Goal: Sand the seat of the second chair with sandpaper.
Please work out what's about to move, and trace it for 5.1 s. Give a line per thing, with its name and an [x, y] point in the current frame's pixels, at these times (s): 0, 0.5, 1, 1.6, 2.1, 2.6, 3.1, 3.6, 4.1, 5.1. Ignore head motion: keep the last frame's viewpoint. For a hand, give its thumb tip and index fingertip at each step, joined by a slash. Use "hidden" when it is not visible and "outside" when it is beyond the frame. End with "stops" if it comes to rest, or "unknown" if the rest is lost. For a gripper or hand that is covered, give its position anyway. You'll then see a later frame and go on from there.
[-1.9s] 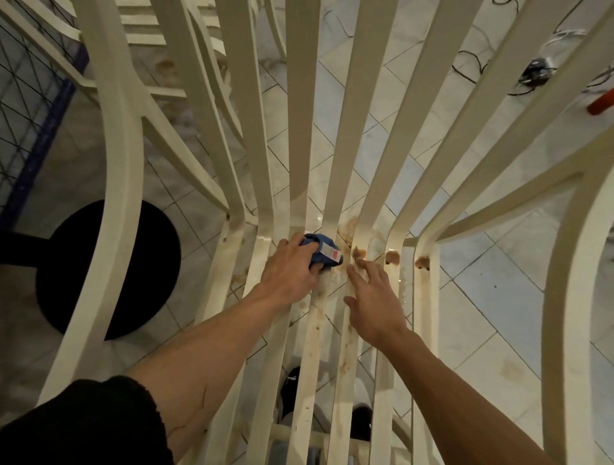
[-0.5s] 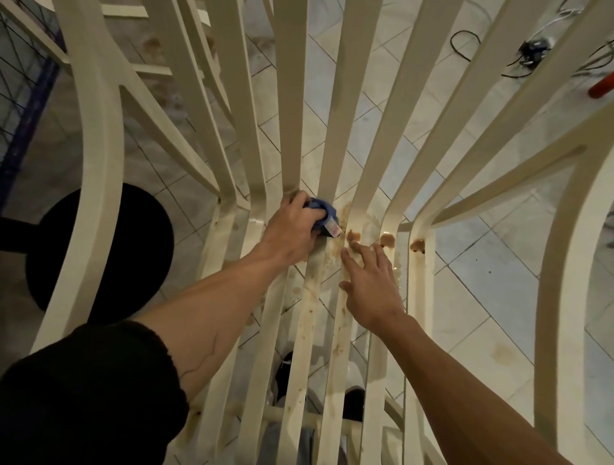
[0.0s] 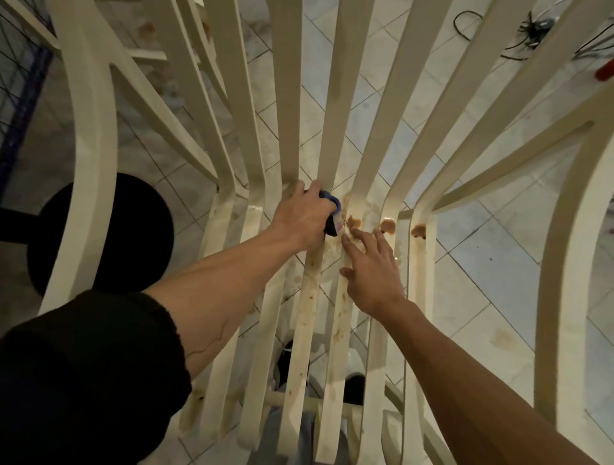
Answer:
folded blue cloth: [330, 211] [324, 213] [317, 212] [315, 230] [310, 244] [313, 250] [313, 255] [312, 287] [310, 286] [312, 278]
left hand: [321, 226]/[330, 213] [311, 222]/[324, 215] [308, 222]/[311, 214] [308, 243]/[309, 236] [304, 256]/[302, 248] [306, 263]/[306, 254] [308, 271]/[305, 262] [309, 298]/[306, 289] [311, 303]/[308, 286] [319, 296]/[323, 277]

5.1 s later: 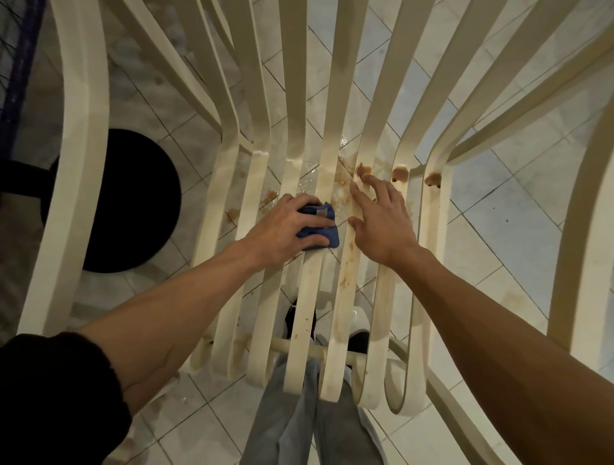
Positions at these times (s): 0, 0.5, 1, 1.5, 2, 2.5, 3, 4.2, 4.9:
folded blue cloth: [319, 226] [318, 233] [325, 236] [324, 242] [312, 261] [310, 284] [318, 225] [308, 299] [305, 328]
left hand: [326, 244]/[330, 225] [316, 249]/[329, 232] [323, 247]/[335, 239] [317, 255]/[333, 242] [308, 273]/[322, 257] [306, 294]/[320, 277] [316, 233]/[326, 217] [305, 309]/[316, 290] [302, 341]/[313, 320]
right hand: [351, 215]/[356, 179] [351, 215]/[355, 179] [351, 215]/[355, 179] [351, 216]/[355, 180] [351, 217]/[354, 181] [352, 216]/[355, 181] [351, 220]/[353, 187] [340, 306]/[346, 254] [340, 306]/[347, 255]

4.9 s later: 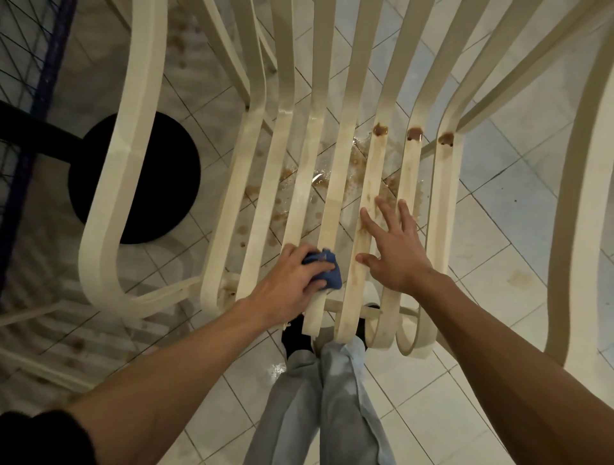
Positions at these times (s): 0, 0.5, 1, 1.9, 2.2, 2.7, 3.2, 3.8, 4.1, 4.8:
folded blue cloth: [324, 268] [326, 235] [346, 236] [303, 328] [313, 252] [351, 161] [363, 99] [376, 108] [381, 119] [392, 110]
left hand: [322, 280]/[332, 262] [323, 245]/[332, 230] [342, 245]/[347, 238] [303, 338]/[311, 321] [312, 252]/[308, 237] [349, 139]/[348, 137] [362, 97]/[362, 90] [370, 117]/[376, 107] [380, 122]/[385, 120] [391, 116]/[394, 114]
right hand: [357, 251]/[365, 204] [356, 251]/[366, 204] [355, 251]/[369, 205] [358, 248]/[366, 210] [386, 213]/[385, 192] [415, 159]/[409, 147] [407, 155]/[405, 123] [413, 174]/[412, 131] stops

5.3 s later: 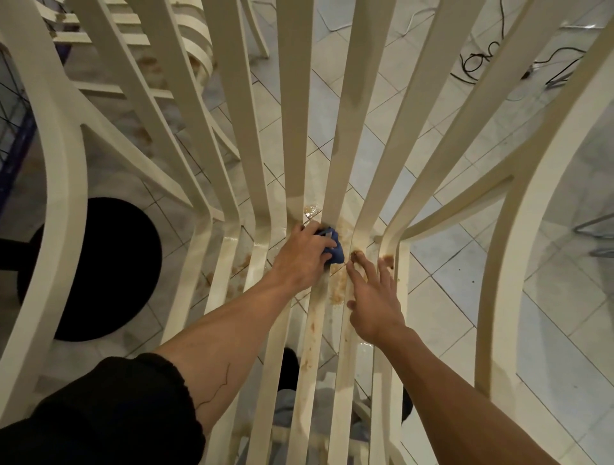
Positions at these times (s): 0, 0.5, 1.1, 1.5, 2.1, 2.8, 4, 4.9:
folded blue cloth: [331, 245] [330, 264] [328, 256] [322, 271] [324, 269] [325, 256] [318, 294] [319, 298]
left hand: [328, 251]/[335, 242] [324, 268]/[333, 265] [323, 261]/[334, 254] [315, 274]/[324, 266] [316, 268]/[330, 265] [317, 267]/[327, 256] [305, 303]/[319, 293] [311, 305]/[323, 296]

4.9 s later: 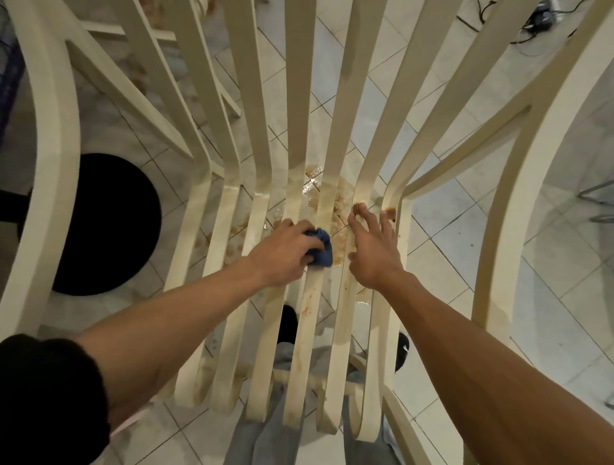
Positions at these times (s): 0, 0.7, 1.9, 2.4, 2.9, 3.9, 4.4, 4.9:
folded blue cloth: [320, 247] [311, 292] [300, 318] [283, 321] [312, 293] [305, 338] [298, 379] [288, 398]
left hand: [312, 254]/[325, 247] [300, 299]/[314, 292] [292, 326]/[302, 312] [277, 332]/[283, 311] [297, 303]/[313, 292] [292, 344]/[308, 334] [287, 387]/[302, 378] [276, 421]/[291, 404]
right hand: [358, 254]/[353, 209] [356, 255]/[355, 209] [344, 259]/[343, 228] [333, 356]/[338, 307] [334, 372]/[341, 317] stops

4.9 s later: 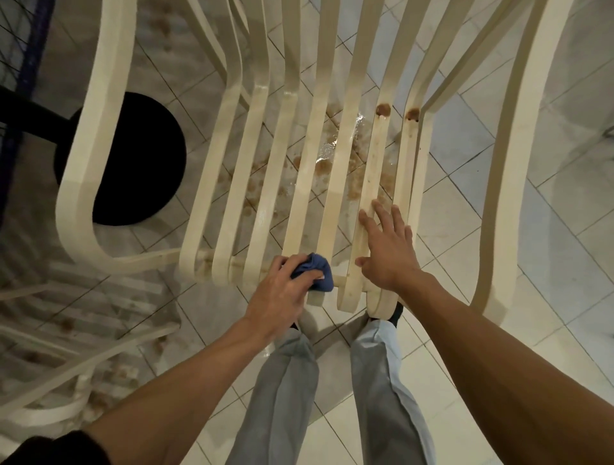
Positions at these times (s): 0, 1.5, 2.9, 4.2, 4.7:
folded blue cloth: [315, 272] [330, 159] [383, 122] [380, 123] [380, 130]
left hand: [303, 293]/[317, 276] [323, 170]/[328, 155] [373, 120]/[383, 122] [367, 127]/[373, 127] [371, 131]/[382, 127]
right hand: [358, 256]/[363, 207] [362, 205]/[367, 174] [382, 173]/[399, 149] [390, 188]/[402, 152] [387, 202]/[407, 161]

